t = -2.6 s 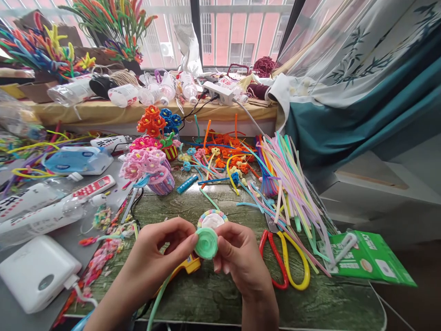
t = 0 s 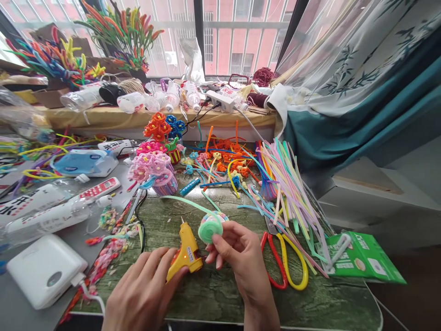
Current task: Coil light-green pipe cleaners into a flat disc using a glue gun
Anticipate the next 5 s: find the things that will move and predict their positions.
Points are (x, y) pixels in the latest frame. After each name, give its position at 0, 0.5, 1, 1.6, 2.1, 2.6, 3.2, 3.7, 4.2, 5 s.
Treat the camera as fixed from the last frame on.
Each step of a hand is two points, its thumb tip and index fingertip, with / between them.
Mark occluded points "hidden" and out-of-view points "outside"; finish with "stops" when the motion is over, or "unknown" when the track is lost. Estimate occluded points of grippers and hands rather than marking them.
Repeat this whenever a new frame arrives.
light-green pipe cleaner coil: (210, 229) (206, 227) (221, 211) (229, 209) stops
yellow glue gun: (187, 250) (175, 248) (177, 235) (180, 216) stops
left hand: (180, 268)/(177, 253) (161, 270)/(166, 253) unknown
right hand: (210, 235)/(209, 238) (207, 232)/(206, 233) (223, 218)/(223, 218) (231, 215)/(232, 214) (232, 215)/(232, 214) (232, 214)/(232, 214) (232, 215)/(232, 214) (231, 215)/(231, 215) (233, 215)/(233, 214) (233, 214)/(235, 214)

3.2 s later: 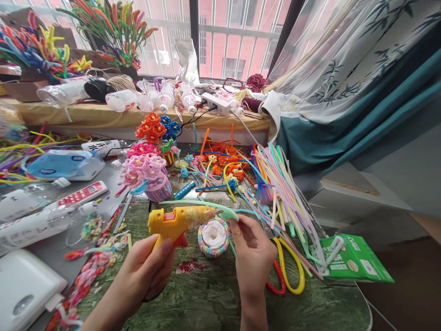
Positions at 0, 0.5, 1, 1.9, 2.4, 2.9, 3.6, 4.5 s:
light-green pipe cleaner coil: (229, 215) (229, 215) (231, 215) (231, 215) (231, 215) (235, 221) (221, 168) (219, 137)
yellow glue gun: (176, 222) (177, 222) (174, 222) (175, 225) (176, 226) (178, 262) (188, 238) (188, 238)
left hand: (176, 235)/(179, 251) (177, 234)/(181, 251) (173, 235)/(178, 251) (173, 237)/(176, 255) (173, 239)/(184, 253) (160, 293)/(163, 266) (164, 194)/(165, 172) (205, 138)/(205, 144)
right hand: (232, 221)/(231, 220) (230, 222)/(230, 221) (232, 221)/(233, 220) (233, 221)/(234, 221) (232, 220)/(234, 218) (237, 223)/(237, 221) (222, 169)/(224, 170) (220, 136)/(223, 144)

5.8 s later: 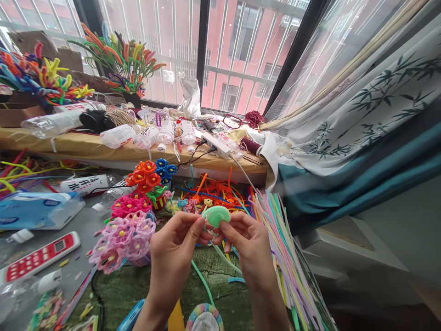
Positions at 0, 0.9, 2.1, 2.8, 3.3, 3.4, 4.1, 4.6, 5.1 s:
light-green pipe cleaner coil: (218, 216) (215, 217) (221, 223) (222, 223) (223, 220) (223, 221) (215, 218) (215, 222) (221, 230)
left hand: (206, 223)/(206, 227) (206, 220)/(205, 226) (206, 223)/(206, 230) (206, 224)/(206, 230) (207, 226)/(208, 229) (209, 226)/(209, 228) (207, 225)/(204, 225) (208, 225)/(206, 227) (214, 231)/(213, 233)
right hand: (218, 222)/(220, 224) (215, 224)/(224, 232) (222, 228)/(233, 237) (223, 228)/(232, 235) (224, 225)/(234, 234) (223, 226)/(234, 236) (216, 226)/(224, 237) (210, 237)/(220, 240) (221, 236)/(228, 228)

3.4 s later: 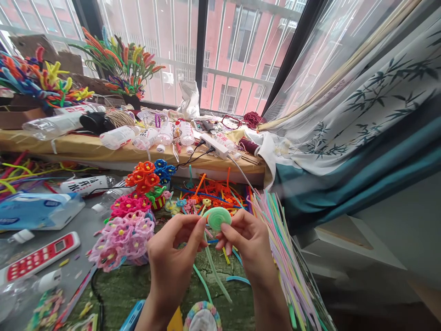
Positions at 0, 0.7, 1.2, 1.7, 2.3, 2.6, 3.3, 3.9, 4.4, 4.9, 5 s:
light-green pipe cleaner coil: (219, 219) (211, 217) (211, 220) (218, 227) (217, 221) (215, 222) (215, 227) (214, 230) (215, 236) (219, 243) (219, 243)
left hand: (206, 224)/(206, 227) (204, 223)/(200, 224) (205, 224)/(203, 225) (210, 229)/(209, 230) (212, 228)/(210, 227) (209, 228)/(207, 225) (211, 227)/(208, 230) (207, 227)/(206, 234) (211, 231)/(208, 242) (214, 239)/(208, 247) (212, 240)/(208, 247)
right hand: (220, 224)/(230, 233) (212, 224)/(220, 235) (206, 234)/(217, 238) (217, 233)/(224, 226) (218, 225)/(225, 227) (216, 229)/(224, 226) (220, 231)/(221, 229) (218, 236)/(216, 240) (217, 246)/(219, 244) (213, 265)/(220, 256) (214, 265)/(219, 258)

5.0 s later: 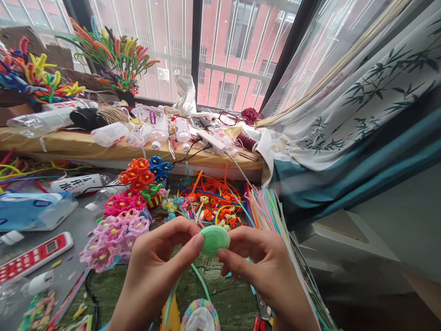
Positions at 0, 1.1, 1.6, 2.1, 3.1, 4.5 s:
light-green pipe cleaner coil: (214, 241) (214, 240) (214, 233) (216, 230) (213, 231) (211, 240)
right hand: (209, 264)/(215, 256) (211, 254)/(216, 246) (213, 244)/(217, 240) (215, 239)/(217, 235) (209, 236)/(211, 242) (220, 231)/(219, 235)

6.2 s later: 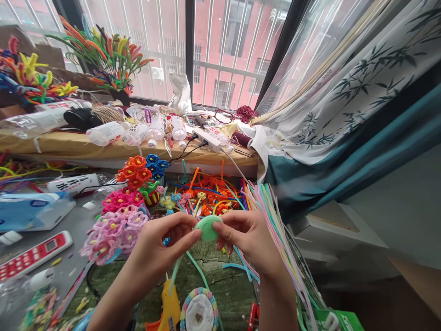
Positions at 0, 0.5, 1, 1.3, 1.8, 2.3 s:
left hand: (203, 233)/(201, 235) (199, 232)/(197, 238) (201, 234)/(196, 243) (200, 233)/(197, 242) (201, 232)/(201, 233) (202, 232)/(201, 239)
right hand: (209, 229)/(210, 234) (206, 236)/(209, 238) (205, 233)/(209, 240) (205, 242)/(210, 239) (206, 233)/(210, 237) (207, 233)/(210, 232)

